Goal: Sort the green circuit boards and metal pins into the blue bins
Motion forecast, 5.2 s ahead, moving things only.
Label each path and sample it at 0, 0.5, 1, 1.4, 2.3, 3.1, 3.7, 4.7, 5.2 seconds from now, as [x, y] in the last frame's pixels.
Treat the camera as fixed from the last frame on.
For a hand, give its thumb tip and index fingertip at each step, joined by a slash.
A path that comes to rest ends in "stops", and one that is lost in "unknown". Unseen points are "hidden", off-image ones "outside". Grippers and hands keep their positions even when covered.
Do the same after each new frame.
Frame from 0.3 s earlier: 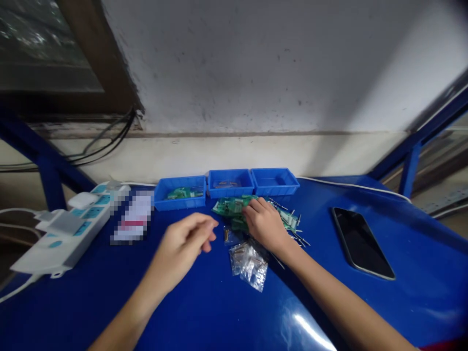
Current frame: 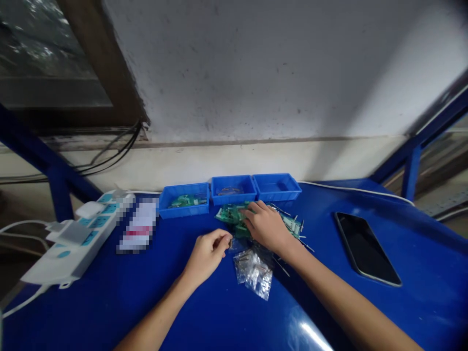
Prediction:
pile of bagged green circuit boards: [240, 217] [240, 217] [240, 217] [240, 217] [233, 217] [253, 223] stops
bagged green circuit board: hidden [222, 228] [224, 240] [177, 192] hidden hidden hidden hidden hidden
small clear bag of pins: [234, 244] [234, 244] [234, 244] [234, 244] hidden [220, 239] [287, 170] hidden hidden
left hand: [231, 234]/[233, 240] [218, 235]/[221, 235] [215, 232]/[220, 243] [189, 207]/[183, 193] [218, 246]/[226, 228] [210, 243]/[216, 240] [236, 264]/[237, 253] [213, 237]/[222, 245] [220, 242]/[225, 239]
right hand: [246, 220]/[242, 213] [230, 243]/[225, 235] [239, 253]/[218, 246] [258, 217]/[255, 204] [237, 207]/[233, 209] [228, 235]/[226, 234] [286, 187]/[289, 183] [233, 246]/[224, 243] [233, 236]/[232, 234]

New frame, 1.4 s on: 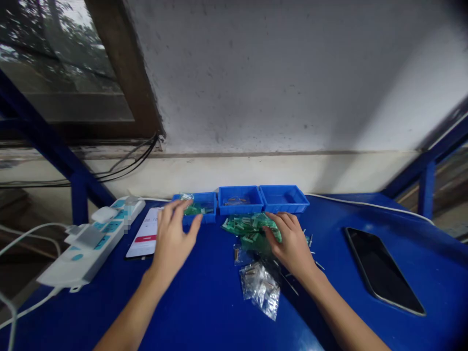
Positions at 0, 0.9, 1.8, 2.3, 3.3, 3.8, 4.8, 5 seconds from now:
pile of bagged green circuit boards: [252, 228] [240, 226] [262, 232] stops
small clear bag of pins: [240, 254] hidden [226, 248] [294, 181] hidden hidden hidden hidden
left hand: [197, 214]/[192, 201] [223, 255]/[232, 237] [216, 251]/[222, 249] [242, 276]/[243, 264] [220, 246]/[228, 255] [227, 251]/[231, 249] [226, 261]/[229, 261] [239, 275]/[239, 258]
right hand: [264, 227]/[261, 214] [245, 217]/[240, 218] [234, 244]/[232, 243] [294, 199]/[296, 194] [239, 256]/[231, 252] [240, 245]/[239, 243] [244, 235]/[241, 236] [238, 242]/[235, 242]

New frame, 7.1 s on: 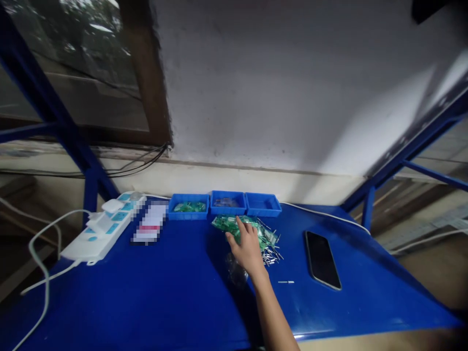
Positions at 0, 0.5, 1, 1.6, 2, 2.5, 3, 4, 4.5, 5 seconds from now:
small clear bag of pins: hidden hidden hidden [219, 260] [226, 261] [225, 262] [248, 193] [231, 193] stops
small clear bag of pins: hidden hidden hidden hidden hidden hidden hidden [216, 260] [227, 257] [258, 192]
right hand: [230, 232]/[236, 216] [231, 242]/[235, 228] [247, 249]/[245, 243] [236, 265]/[235, 261] [232, 265]/[230, 258] [230, 259]/[225, 261] [248, 206]/[251, 192] [226, 270]/[216, 263] [233, 252]/[229, 259] [260, 206]/[259, 199]

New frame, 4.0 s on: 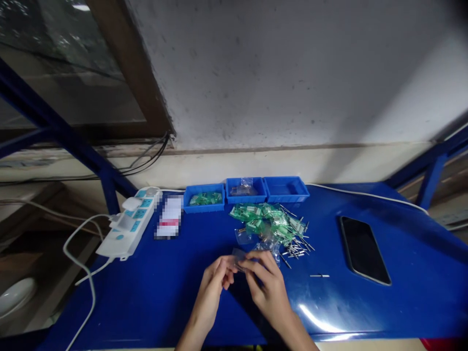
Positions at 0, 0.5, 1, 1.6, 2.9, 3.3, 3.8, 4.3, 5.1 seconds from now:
pile of bagged green circuit boards: [268, 220] [268, 220] [268, 220] [268, 220] [268, 220] [268, 220] [268, 220] [268, 220] [255, 229]
small clear bag of pins: [238, 259] [250, 257] [281, 181] hidden hidden hidden hidden hidden hidden
small clear bag of pins: [243, 236] [243, 236] [240, 236] [247, 248] hidden hidden hidden hidden hidden
bagged green circuit board: hidden hidden hidden hidden [247, 230] [247, 233] [239, 248] [180, 192] [178, 193]
left hand: [228, 261]/[237, 261] [238, 260]/[247, 259] [238, 238]/[237, 232] [236, 262]/[241, 260] [236, 236]/[239, 235] [233, 243]/[239, 243] [235, 248]/[233, 235] [211, 216]/[205, 204] [247, 234]/[246, 217]
right hand: [250, 271]/[238, 264] [256, 253]/[252, 258] [285, 198]/[283, 190] [250, 253]/[248, 257] [259, 218]/[259, 218] [253, 235]/[254, 238] [251, 259]/[239, 253] [281, 245]/[279, 238] [265, 242]/[264, 218]

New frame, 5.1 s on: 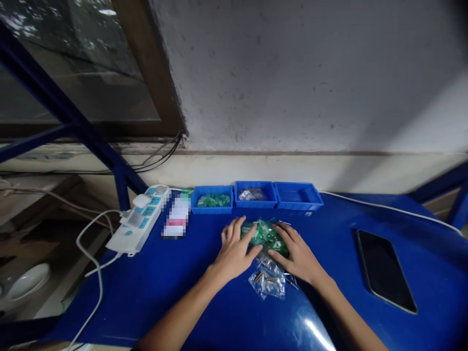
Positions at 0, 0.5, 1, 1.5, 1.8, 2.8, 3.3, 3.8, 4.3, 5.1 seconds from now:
pile of bagged green circuit boards: [264, 236] [265, 236] [264, 236] [268, 235] [257, 237] [240, 250] [250, 256] [256, 259] stops
bagged green circuit board: [186, 193] [186, 192] [221, 201] hidden hidden hidden hidden hidden hidden hidden
bagged green circuit board: hidden hidden hidden hidden hidden [224, 224] [224, 224] [225, 224] [241, 228] [251, 236]
heap of clear bags of pins: [268, 279] [268, 279] [268, 279] [266, 277] [262, 279] [252, 293] stops
pile of loose metal pins: [312, 262] [312, 262] [306, 267] [300, 272] [292, 278] [290, 296] stops
left hand: [255, 240]/[254, 222] [184, 192]/[181, 195] [226, 208]/[226, 202] [267, 264]/[261, 224] [256, 257]/[255, 228] [219, 259]/[221, 252] [217, 230]/[212, 228] [224, 227]/[215, 222] [229, 232]/[230, 228] [245, 244]/[252, 235]
right hand: [273, 250]/[274, 224] [287, 316]/[291, 265] [277, 270]/[285, 235] [281, 242]/[280, 218] [258, 252]/[258, 224] [246, 240]/[243, 230] [259, 238]/[253, 230] [260, 234]/[256, 233] [255, 237]/[250, 239] [258, 243]/[252, 246]

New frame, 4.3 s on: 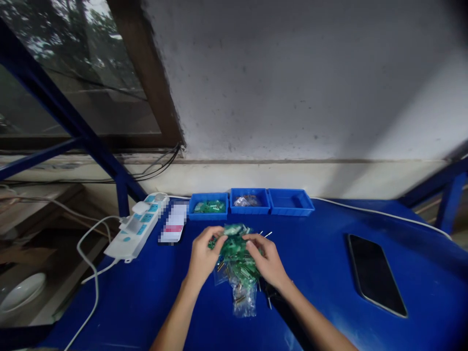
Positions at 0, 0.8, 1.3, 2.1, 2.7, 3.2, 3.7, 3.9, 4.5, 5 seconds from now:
bagged green circuit board: [234, 232] [243, 240] [226, 250] hidden hidden hidden hidden hidden hidden hidden
bagged green circuit board: hidden hidden hidden hidden [246, 231] [248, 236] [235, 238] [205, 196] hidden hidden
left hand: [223, 236]/[224, 232] [236, 247]/[244, 239] [219, 250]/[227, 250] [239, 233]/[236, 228] [245, 232]/[242, 221] [239, 240]/[245, 242] [230, 231]/[234, 232] [206, 204]/[206, 198] [261, 264]/[263, 248] [263, 249]/[267, 245]
right hand: [246, 241]/[243, 243] [249, 246]/[244, 250] [242, 258]/[229, 250] [259, 235]/[258, 228] [252, 238]/[250, 236] [255, 233]/[252, 244] [251, 250]/[240, 243] [257, 241]/[250, 236] [271, 225]/[271, 224] [268, 227]/[267, 225]

